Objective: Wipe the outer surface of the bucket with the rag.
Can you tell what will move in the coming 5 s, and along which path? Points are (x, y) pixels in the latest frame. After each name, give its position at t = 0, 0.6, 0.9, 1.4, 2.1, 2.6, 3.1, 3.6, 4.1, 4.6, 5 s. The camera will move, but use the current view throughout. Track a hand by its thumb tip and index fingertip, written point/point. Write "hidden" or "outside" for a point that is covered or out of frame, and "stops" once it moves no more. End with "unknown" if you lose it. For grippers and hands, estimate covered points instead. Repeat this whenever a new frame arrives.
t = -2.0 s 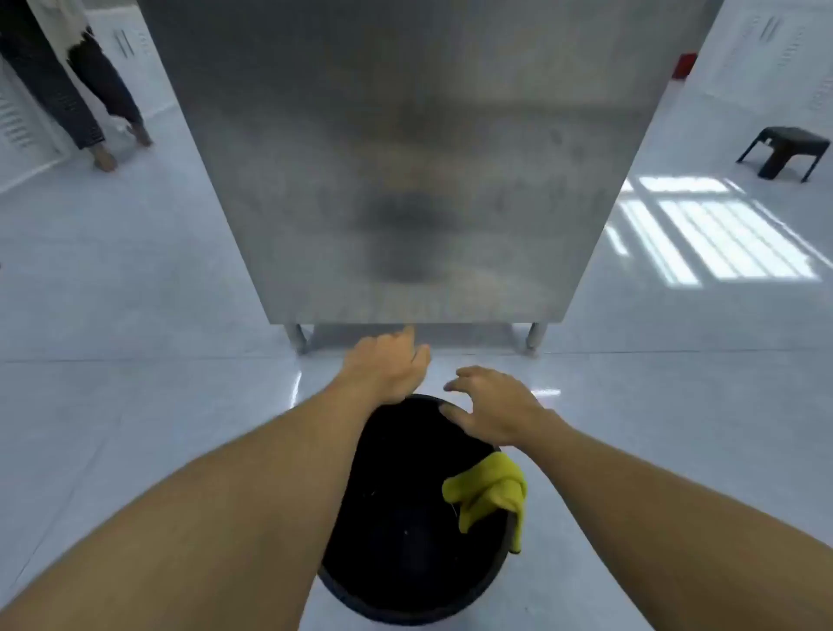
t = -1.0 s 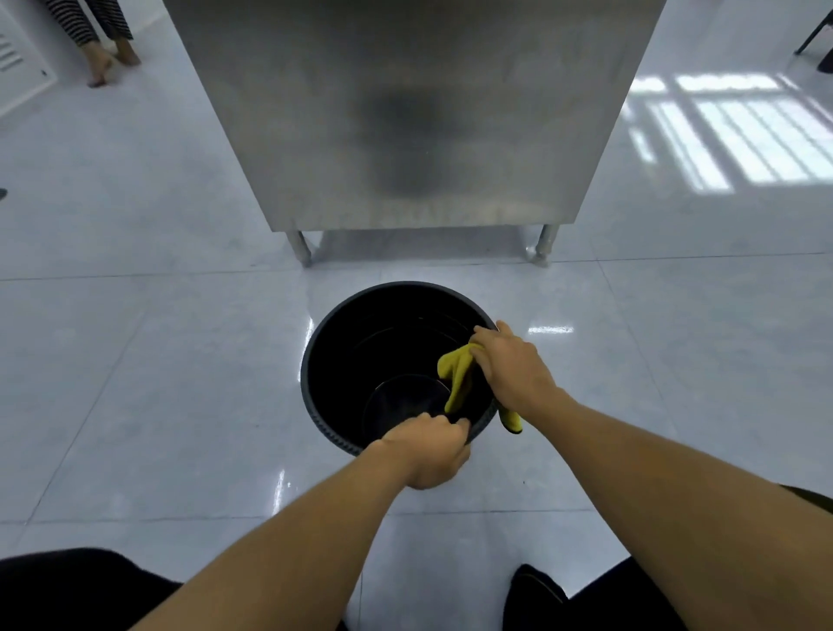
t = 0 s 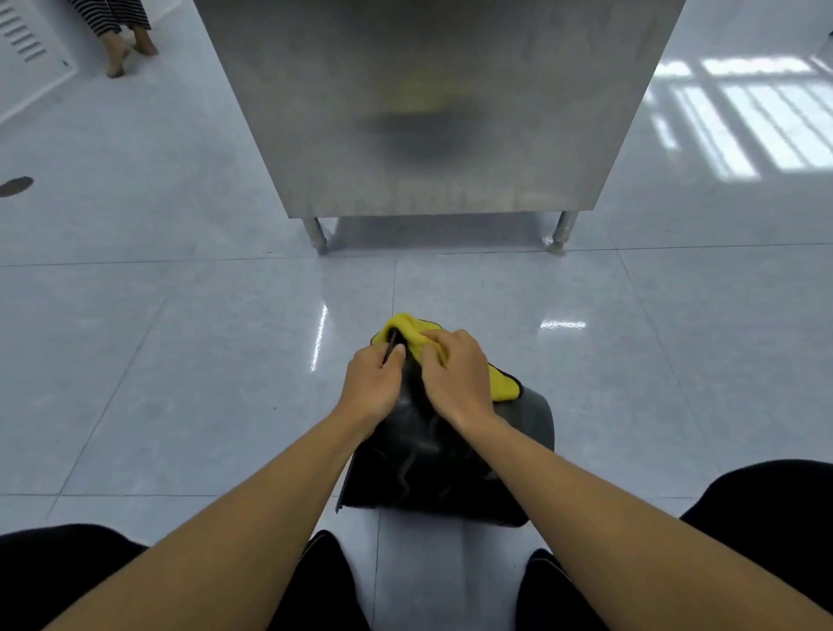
black plastic bucket: (442, 440) (435, 425) (440, 424) (434, 412) (437, 408) (436, 406) (438, 393) (434, 388) (429, 381) (435, 375) (424, 374)
yellow rag with black edging: (440, 351) (489, 360) (449, 340) (487, 362) (479, 362) (497, 378) (465, 345) (459, 344) (503, 362) (430, 328) (467, 363)
left hand: (398, 348)/(401, 372) (401, 365)/(414, 362) (419, 360)/(442, 342) (394, 373)/(409, 355) (403, 340)/(403, 315) (401, 345)/(392, 310) (402, 348)/(401, 300) (413, 343)/(396, 310) (403, 345)/(390, 290) (391, 334)/(387, 304) (397, 344)/(384, 310)
right hand: (429, 345)/(421, 333) (477, 352)/(475, 354) (411, 339)/(410, 337) (486, 361)/(483, 354) (458, 358)/(458, 353) (477, 359)/(472, 361) (444, 352)/(447, 339) (433, 363)/(433, 342) (489, 364)/(486, 366) (407, 360)/(406, 336) (452, 355)/(456, 335)

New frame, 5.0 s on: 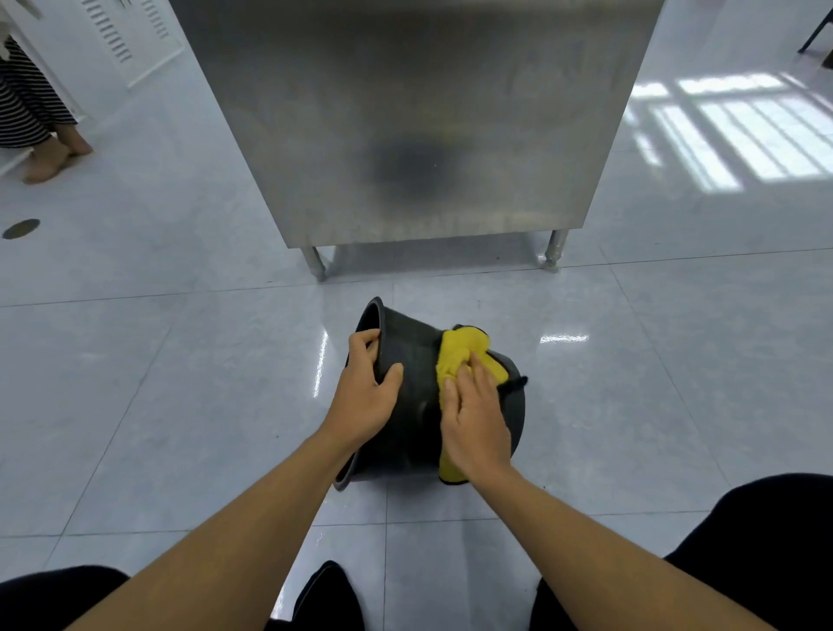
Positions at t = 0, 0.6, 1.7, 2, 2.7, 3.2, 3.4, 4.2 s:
yellow rag with black edging: (466, 384) (419, 356) (428, 368) (493, 402) (427, 373) (495, 404) (450, 365) (483, 398)
left hand: (396, 368)/(382, 335) (402, 357)/(372, 335) (397, 358)/(388, 314) (389, 349)/(371, 334) (388, 352)/(388, 323) (407, 362)/(386, 311) (395, 364)/(378, 336) (391, 363)/(368, 323)
right hand: (450, 376)/(454, 357) (406, 379)/(407, 349) (414, 367)/(413, 340) (491, 387)/(489, 382) (411, 372)/(413, 343) (487, 380)/(483, 385) (429, 381)/(426, 376) (466, 388)/(466, 375)

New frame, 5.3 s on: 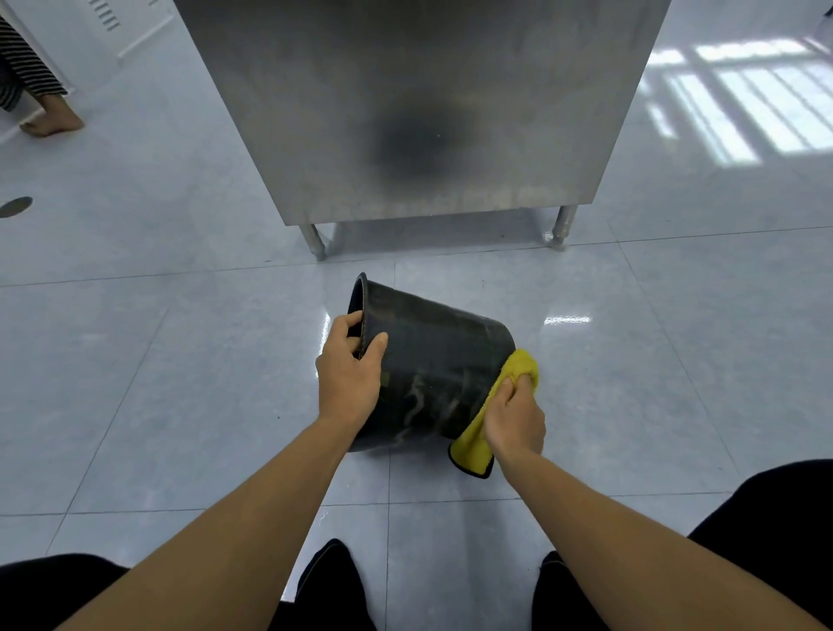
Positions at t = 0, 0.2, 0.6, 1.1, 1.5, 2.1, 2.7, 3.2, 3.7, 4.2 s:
black plastic bucket: (424, 367) (423, 367) (431, 389) (442, 383) (436, 377) (427, 373) (414, 378) (416, 372) (414, 367) (406, 349)
yellow rag with black edging: (501, 403) (498, 388) (419, 345) (520, 369) (512, 365) (467, 367) (471, 356) (428, 349) (493, 395) (483, 375)
left hand: (379, 331)/(363, 312) (368, 343)/(361, 303) (390, 324)/(382, 303) (395, 341)/(381, 313) (404, 355)/(382, 298) (394, 327)/(375, 305) (390, 323)/(378, 321) (390, 346)/(397, 353) (386, 318)/(386, 314) (377, 314)/(375, 294)
right hand: (514, 380)/(506, 396) (494, 376)/(489, 388) (400, 362)/(401, 324) (506, 359)/(507, 354) (487, 361)/(483, 373) (453, 365)/(464, 338) (447, 369)/(448, 362) (409, 373)/(411, 342) (491, 372)/(496, 367) (460, 370)/(458, 383)

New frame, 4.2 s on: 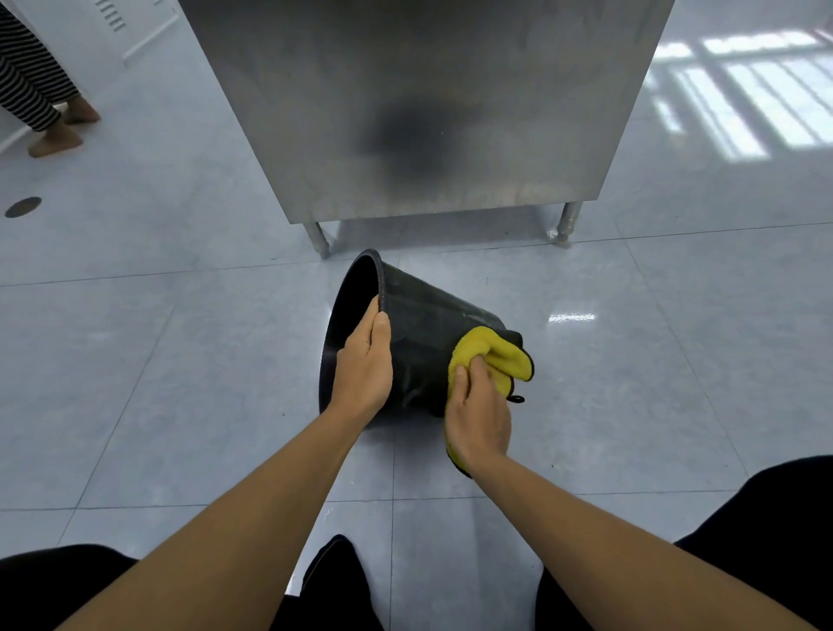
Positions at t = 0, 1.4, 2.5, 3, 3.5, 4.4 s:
black plastic bucket: (410, 346) (410, 374) (423, 368) (419, 379) (426, 401) (433, 388)
yellow rag with black edging: (487, 372) (478, 351) (497, 384) (424, 354) (495, 383) (424, 343)
left hand: (381, 311)/(379, 291) (376, 321)/(385, 334) (385, 318)/(377, 303) (380, 318)/(361, 283) (377, 331)/(384, 333) (387, 337)/(398, 311)
right hand: (464, 367)/(462, 380) (454, 365)/(451, 357) (498, 362)/(501, 358) (405, 370)/(405, 341) (492, 360)/(490, 363) (411, 373)/(411, 335)

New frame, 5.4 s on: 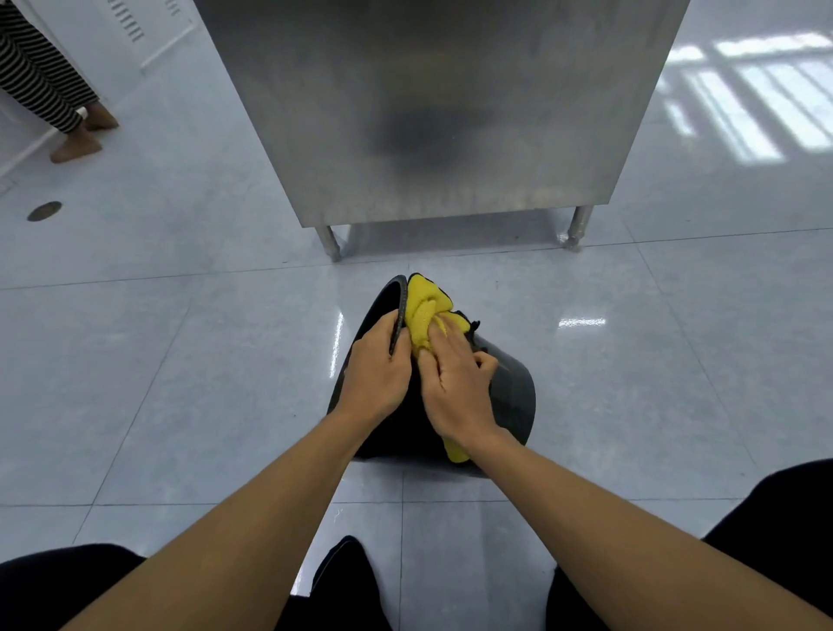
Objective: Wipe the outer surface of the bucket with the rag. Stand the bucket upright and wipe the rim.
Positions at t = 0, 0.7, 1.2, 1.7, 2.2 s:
black plastic bucket: (432, 384) (411, 365) (396, 343) (398, 351) (399, 352)
yellow rag with black edging: (433, 332) (504, 411) (517, 354) (472, 364) (467, 376)
left hand: (405, 324)/(419, 323) (450, 346)/(445, 319) (448, 387)/(460, 360) (451, 406)/(439, 402) (460, 424)/(438, 416)
right hand: (427, 344)/(419, 315) (533, 381)/(518, 372) (517, 330)/(518, 315) (451, 370)/(438, 372) (454, 371)/(451, 364)

